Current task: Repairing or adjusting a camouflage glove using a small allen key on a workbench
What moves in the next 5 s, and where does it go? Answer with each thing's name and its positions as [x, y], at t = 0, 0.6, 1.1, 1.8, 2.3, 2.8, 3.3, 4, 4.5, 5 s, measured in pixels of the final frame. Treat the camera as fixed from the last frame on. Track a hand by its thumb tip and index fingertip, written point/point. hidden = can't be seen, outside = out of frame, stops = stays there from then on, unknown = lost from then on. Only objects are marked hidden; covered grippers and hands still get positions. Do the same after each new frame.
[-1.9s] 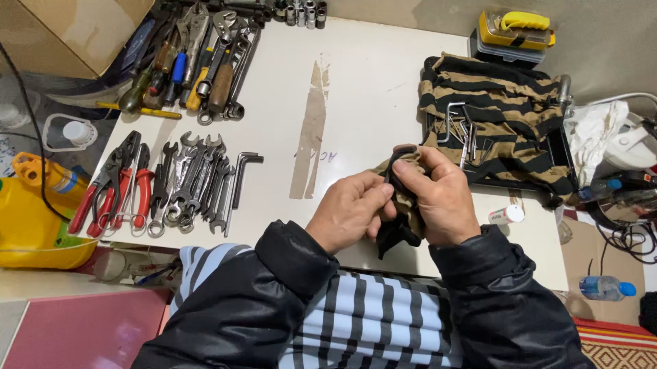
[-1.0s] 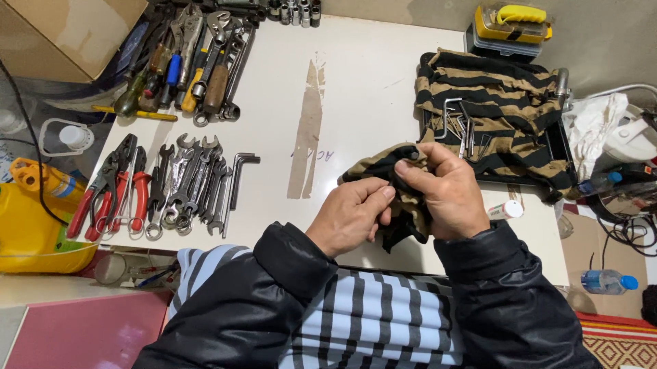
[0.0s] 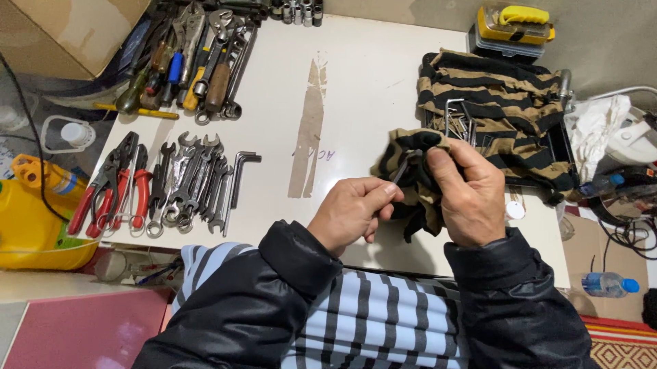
black and tan striped cloth: [416, 179] [422, 191] [400, 201] [379, 195] [373, 196] [367, 194] [367, 216] [391, 215] stops
dark allen key: [401, 168] [399, 182] [295, 135] [248, 171] [246, 166] [246, 165] [244, 170] [240, 177] stops
left hand: [392, 186]/[401, 199] [398, 194]/[397, 216] [296, 145]/[298, 161] [237, 182]/[230, 184] [232, 173]/[224, 170] [242, 174]/[225, 169] [253, 157]/[235, 160] [334, 153]/[308, 168] [331, 137]/[334, 132] [332, 144]/[349, 151]
right hand: [433, 148]/[427, 139] [436, 140]/[430, 140] [401, 162]/[401, 159] [370, 191]/[370, 181] [367, 208]/[369, 187] [366, 207]/[370, 186] [357, 187]/[371, 173] [457, 140]/[456, 135] [506, 108]/[486, 132] [469, 143]/[477, 146]

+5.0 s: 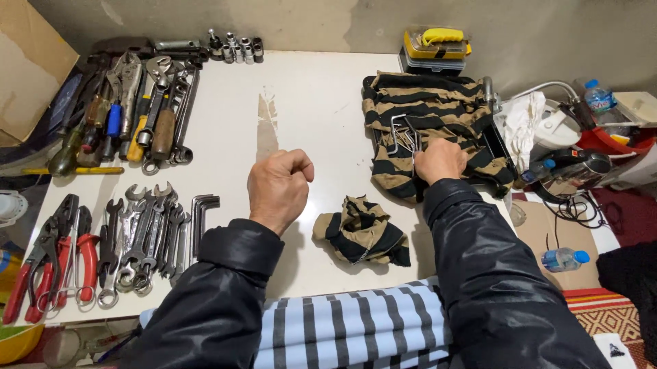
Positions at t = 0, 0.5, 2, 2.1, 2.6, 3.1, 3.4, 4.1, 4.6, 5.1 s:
black and tan striped cloth: [361, 233] [361, 233] [347, 224] [361, 212] [353, 182] [361, 193] [359, 190] [354, 175] [369, 192] [367, 175]
dark allen key: hidden hidden [322, 167] [318, 168] [334, 217] [334, 211] hidden hidden hidden hidden
left hand: [294, 175]/[311, 179] [302, 178]/[313, 176] [325, 158]/[333, 158] [321, 161]/[328, 158] [339, 192]/[348, 199] [352, 187]/[356, 195] [350, 187]/[353, 195] [351, 182]/[349, 185] [361, 191]/[363, 188] [360, 192]/[362, 189]
right hand: [421, 153]/[428, 154] [430, 149]/[431, 152] [351, 228]/[358, 215] [351, 200]/[356, 190] [358, 181]/[357, 165] [364, 175]/[361, 161] [365, 173]/[360, 156] [356, 170]/[357, 148] [375, 150]/[369, 143] [369, 157]/[371, 143]

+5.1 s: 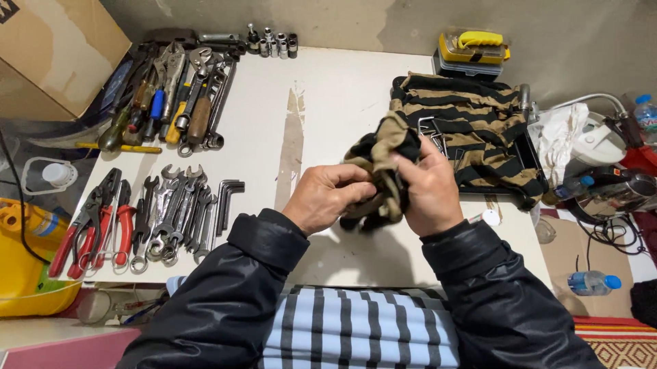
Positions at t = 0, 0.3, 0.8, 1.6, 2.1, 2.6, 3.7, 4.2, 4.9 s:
black and tan striped cloth: [382, 172] [383, 168] [385, 198] [380, 169] [382, 205] [379, 208] [377, 176] [388, 203] [379, 216]
dark allen key: hidden hidden hidden [347, 198] hidden hidden hidden [354, 154] [363, 169]
left hand: [374, 188]/[376, 186] [369, 178]/[372, 176] [372, 181]/[379, 178] [363, 171]/[370, 178] [366, 178]/[370, 184] [362, 171]/[366, 175] [359, 174]/[366, 177] [349, 163]/[356, 168] [361, 173]/[365, 173]
right hand: [385, 154]/[389, 140] [403, 144]/[395, 135] [402, 146]/[395, 142] [381, 164]/[384, 137] [384, 169]/[382, 152] [391, 160]/[390, 146] [375, 159]/[376, 157] [387, 165]/[388, 164] [384, 164]/[377, 169]

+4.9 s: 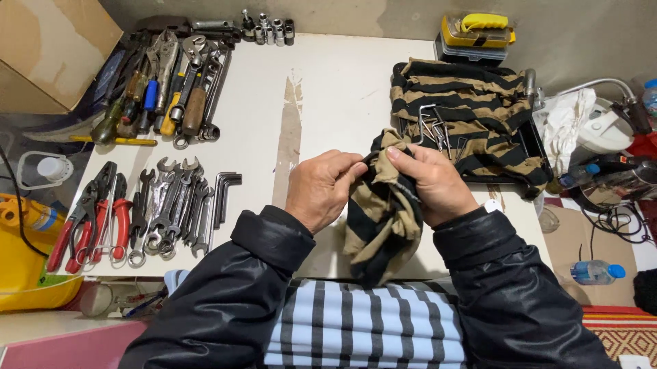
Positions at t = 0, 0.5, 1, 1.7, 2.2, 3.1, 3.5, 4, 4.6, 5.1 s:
black and tan striped cloth: [382, 207] [379, 200] [378, 166] [376, 171] [376, 207] [383, 183] [373, 166] [394, 174] [391, 190] [387, 195]
dark allen key: [365, 159] [360, 166] [355, 174] [354, 175] hidden hidden hidden [360, 152] [360, 149] [369, 156]
left hand: [363, 163]/[367, 163] [363, 168]/[370, 171] [364, 165]/[365, 177] [364, 167]/[365, 177] [364, 166]/[371, 171] [363, 166]/[366, 163] [365, 181]/[373, 184] [363, 166]/[367, 165] [362, 160]/[369, 162] [366, 165]/[374, 167]
right hand: [387, 154]/[380, 158] [384, 153]/[381, 165] [382, 165]/[382, 168] [383, 167]/[383, 167] [385, 153]/[381, 154] [404, 136]/[399, 130] [372, 152]/[371, 145] [422, 128]/[416, 127] [407, 143]/[393, 140] [383, 149]/[381, 146]

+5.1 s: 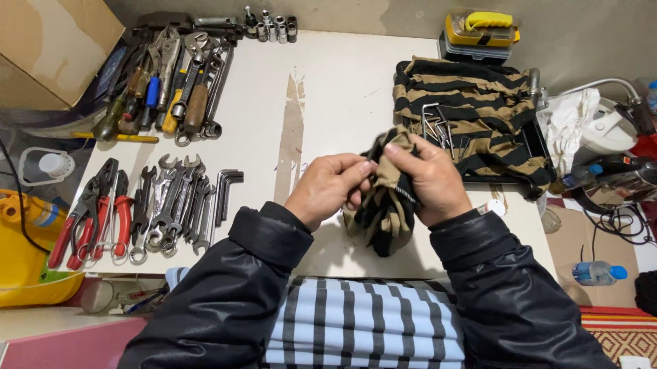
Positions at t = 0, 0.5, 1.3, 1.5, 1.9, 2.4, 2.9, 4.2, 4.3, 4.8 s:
black and tan striped cloth: [388, 195] [385, 175] [359, 174] [355, 168] [366, 172] [367, 174] [365, 182] [374, 166] [376, 166] [383, 160]
dark allen key: [370, 156] [365, 147] [331, 115] [318, 109] [318, 110] [325, 115] [332, 120] hidden hidden hidden
left hand: [367, 165]/[375, 166] [363, 160]/[371, 163] [329, 132]/[346, 133] [319, 125]/[334, 124] [321, 128]/[331, 128] [360, 161]/[367, 160] [337, 135]/[348, 137] [371, 167]/[379, 175] [370, 168]/[378, 177] [375, 167]/[384, 172]
right hand: [384, 148]/[382, 145] [402, 141]/[389, 131] [370, 200]/[369, 187] [393, 181]/[387, 180] [390, 155]/[380, 158] [366, 189]/[373, 143] [380, 173]/[388, 174] [378, 156]/[380, 152] [376, 154]/[379, 150] [391, 149]/[392, 154]

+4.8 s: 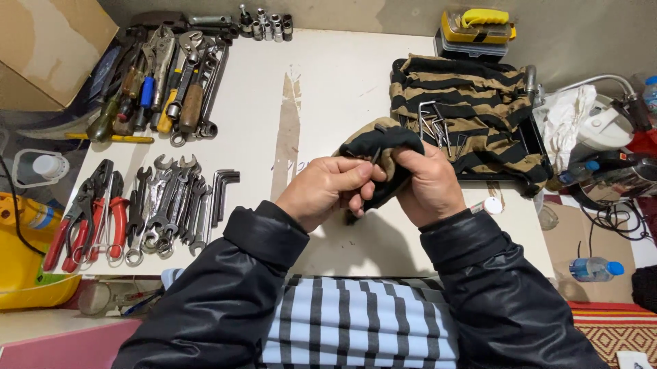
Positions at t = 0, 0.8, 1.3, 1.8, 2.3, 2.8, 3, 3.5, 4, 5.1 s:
black and tan striped cloth: [380, 159] [381, 163] [379, 163] [376, 165] [379, 159] [384, 154] [398, 152] [388, 168] [379, 176] [389, 166]
dark allen key: hidden hidden hidden hidden hidden hidden [375, 145] [374, 161] [369, 158] [369, 153]
left hand: [372, 166]/[381, 171] [376, 170]/[384, 173] [379, 171]/[377, 170] [375, 172]/[370, 168] [376, 170]/[377, 171] [376, 164]/[381, 170] [374, 163]/[371, 165] [378, 175]/[371, 174] [368, 170]/[365, 174] [360, 166]/[364, 169]
right hand: [388, 148]/[388, 153] [383, 152]/[386, 153] [379, 148]/[382, 149] [376, 150]/[378, 149] [380, 144]/[381, 144] [386, 147]/[388, 152] [415, 124]/[409, 120] [395, 153]/[392, 144] [397, 168]/[396, 157] [400, 143]/[394, 142]

